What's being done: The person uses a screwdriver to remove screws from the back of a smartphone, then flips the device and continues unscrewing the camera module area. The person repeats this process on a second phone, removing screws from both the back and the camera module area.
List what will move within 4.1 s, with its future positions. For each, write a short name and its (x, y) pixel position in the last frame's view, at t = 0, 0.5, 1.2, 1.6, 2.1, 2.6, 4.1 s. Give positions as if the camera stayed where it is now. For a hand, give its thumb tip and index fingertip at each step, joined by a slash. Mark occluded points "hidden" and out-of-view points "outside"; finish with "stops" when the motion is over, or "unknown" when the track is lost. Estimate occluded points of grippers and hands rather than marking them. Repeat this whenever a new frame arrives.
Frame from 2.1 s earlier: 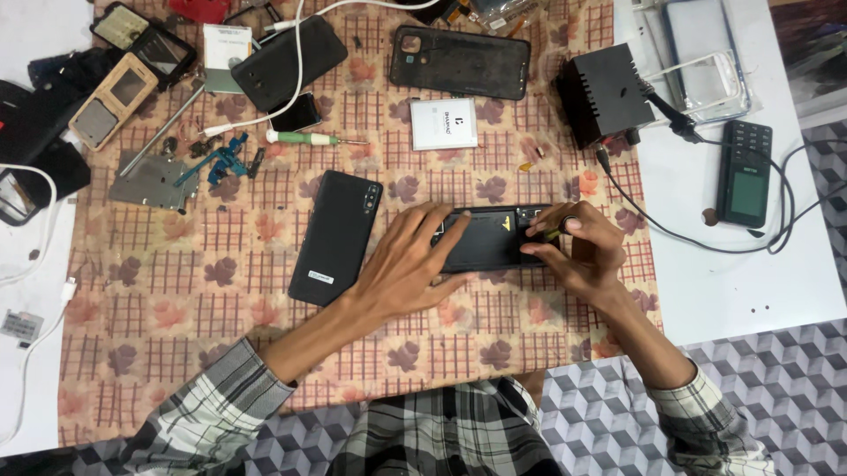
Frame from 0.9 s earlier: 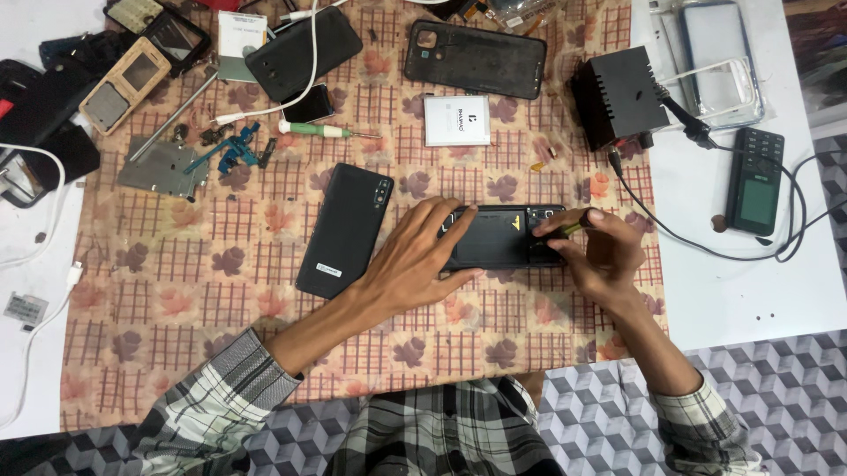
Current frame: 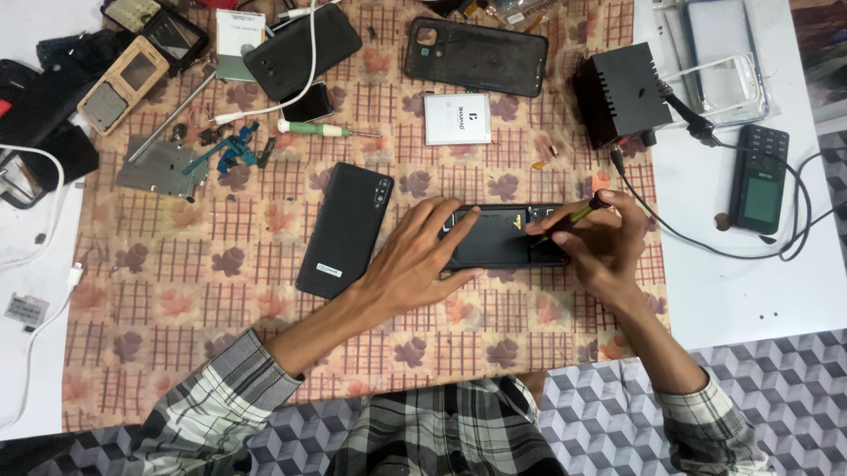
yellow and black screwdriver: (573, 218) (574, 230) (574, 234) (575, 235) (575, 231) (565, 237) (588, 225)
right hand: (553, 235)/(597, 193) (555, 240)/(592, 214) (551, 252)/(594, 222) (555, 247)/(591, 221) (556, 244)/(593, 218) (543, 248)/(580, 223) (569, 235)/(624, 199)

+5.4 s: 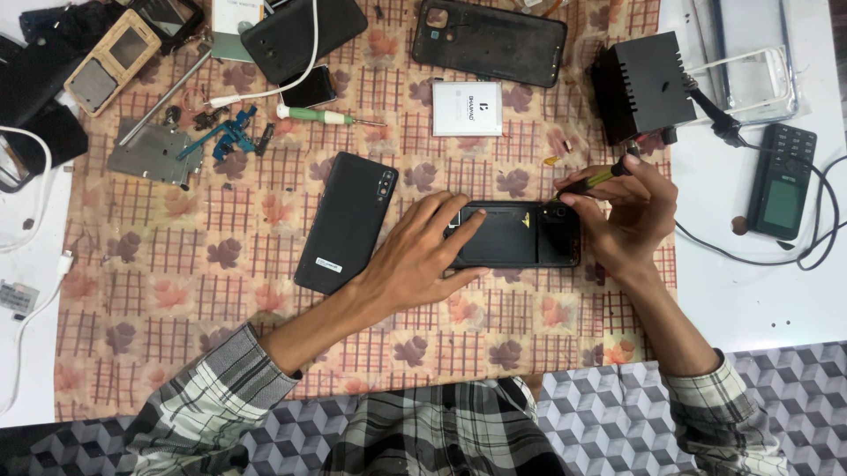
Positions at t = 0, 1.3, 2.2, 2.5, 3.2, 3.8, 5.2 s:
yellow and black screwdriver: (593, 180) (579, 186) (586, 187) (583, 187) (645, 171) (600, 177) (626, 180)
right hand: (569, 196)/(627, 158) (551, 199)/(603, 160) (560, 201)/(612, 157) (554, 201)/(606, 160) (610, 181)/(692, 155) (576, 190)/(645, 151) (591, 199)/(661, 157)

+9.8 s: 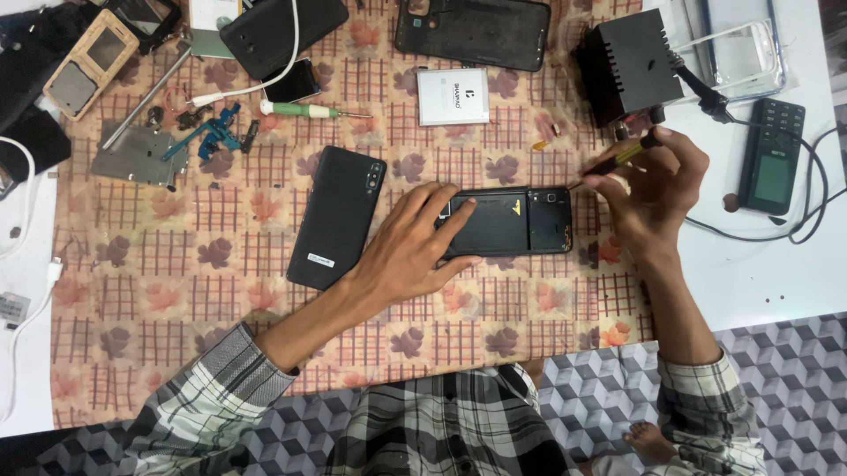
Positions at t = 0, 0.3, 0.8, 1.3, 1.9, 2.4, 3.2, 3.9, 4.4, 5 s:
yellow and black screwdriver: (618, 159) (617, 159) (618, 157) (601, 169) (574, 181) (575, 176) (540, 193) (628, 179) (606, 186) (579, 204)
right hand: (587, 177)/(655, 129) (578, 188)/(653, 136) (587, 173)/(656, 133) (583, 180)/(606, 153) (563, 191)/(569, 181) (563, 188)/(571, 180) (527, 207)/(533, 206) (619, 185)/(598, 177) (570, 199)/(610, 146) (549, 219)/(601, 172)

